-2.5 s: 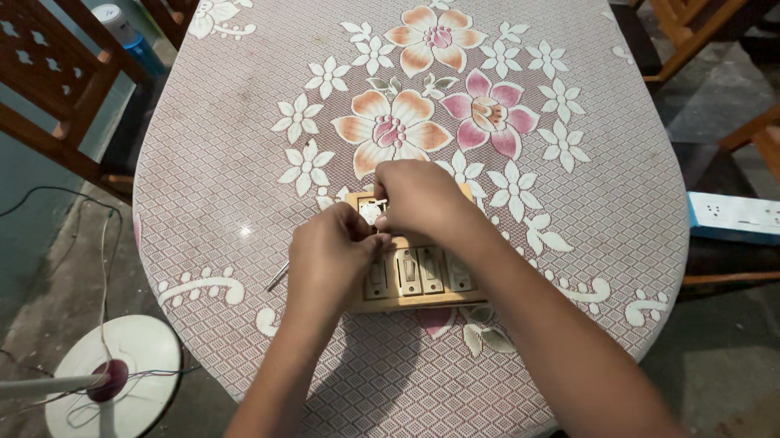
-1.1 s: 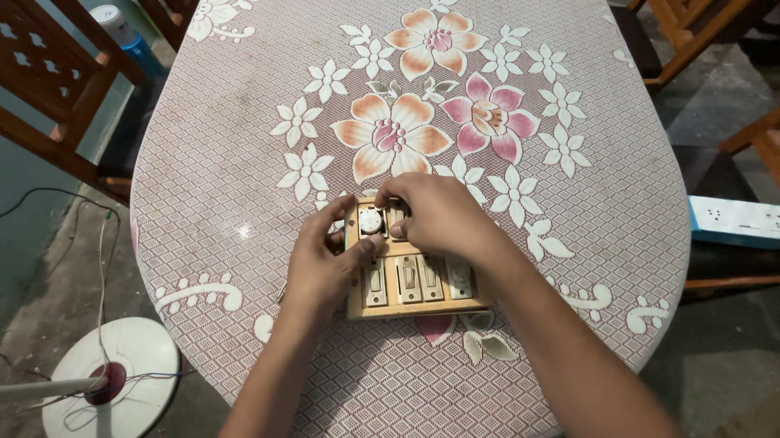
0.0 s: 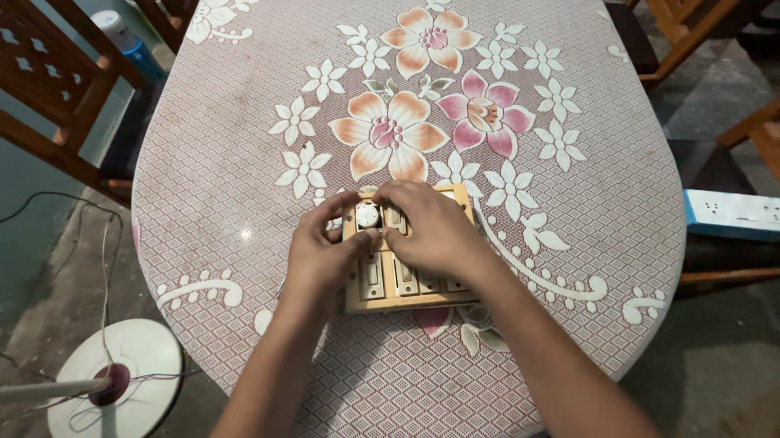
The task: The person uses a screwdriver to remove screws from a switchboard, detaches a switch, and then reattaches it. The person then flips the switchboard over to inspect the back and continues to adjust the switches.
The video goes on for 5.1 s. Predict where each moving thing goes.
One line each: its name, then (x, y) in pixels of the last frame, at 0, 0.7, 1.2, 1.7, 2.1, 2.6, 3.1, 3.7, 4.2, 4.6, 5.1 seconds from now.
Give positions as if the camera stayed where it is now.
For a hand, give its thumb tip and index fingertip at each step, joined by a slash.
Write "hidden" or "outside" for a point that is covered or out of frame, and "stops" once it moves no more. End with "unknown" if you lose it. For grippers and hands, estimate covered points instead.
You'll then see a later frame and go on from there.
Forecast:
wooden switchboard: (412, 248) (407, 247) (413, 251) (413, 252) (413, 252) (414, 253) (413, 248) (411, 248) (412, 257) (421, 271) (421, 277)
white round knob switch: (367, 215) (364, 215) (367, 218) (367, 219) (366, 218) (367, 221) (367, 217) (375, 237) stops
left hand: (372, 232)/(357, 197) (362, 241)/(353, 198) (368, 245)/(357, 199) (370, 248)/(357, 201) (372, 246)/(354, 197) (374, 248)/(358, 196) (373, 243)/(349, 199) (383, 299)/(333, 235) (390, 319)/(342, 243) (388, 335)/(351, 249) (392, 344)/(346, 261)
right hand: (386, 233)/(382, 195) (370, 234)/(372, 193) (372, 239)/(370, 201) (373, 242)/(369, 206) (373, 239)/(371, 206) (380, 239)/(369, 204) (375, 235)/(380, 199) (442, 265)/(481, 207) (425, 322)/(487, 246) (428, 342)/(496, 261) (433, 348)/(504, 271)

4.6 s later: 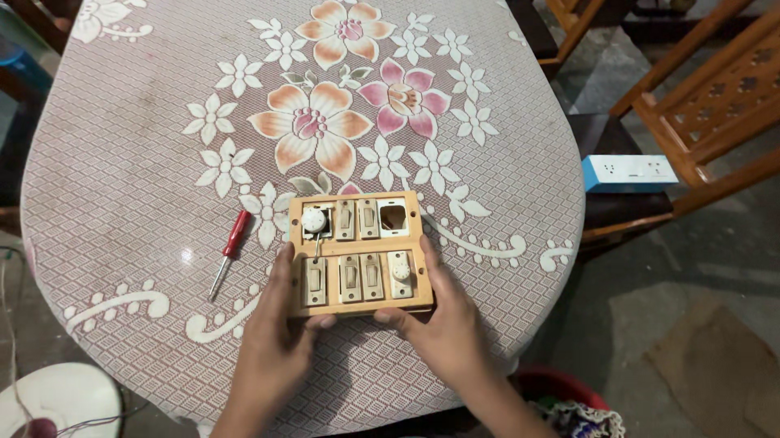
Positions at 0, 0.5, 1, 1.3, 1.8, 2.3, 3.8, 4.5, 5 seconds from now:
red-handled screwdriver: (228, 254) (228, 254) (231, 252) (236, 269) (242, 270) (243, 279) stops
left hand: (333, 317)/(288, 237) (337, 324)/(283, 250) (230, 265)/(227, 244) (236, 282)/(231, 268) (247, 279)/(226, 262) (365, 311)/(309, 233) (360, 320)/(295, 245) stops
right hand: (371, 317)/(428, 234) (376, 322)/(438, 244) (378, 327)/(439, 238) (384, 326)/(433, 237) (382, 332)/(440, 244) (364, 320)/(411, 213) (372, 327)/(414, 228) stops

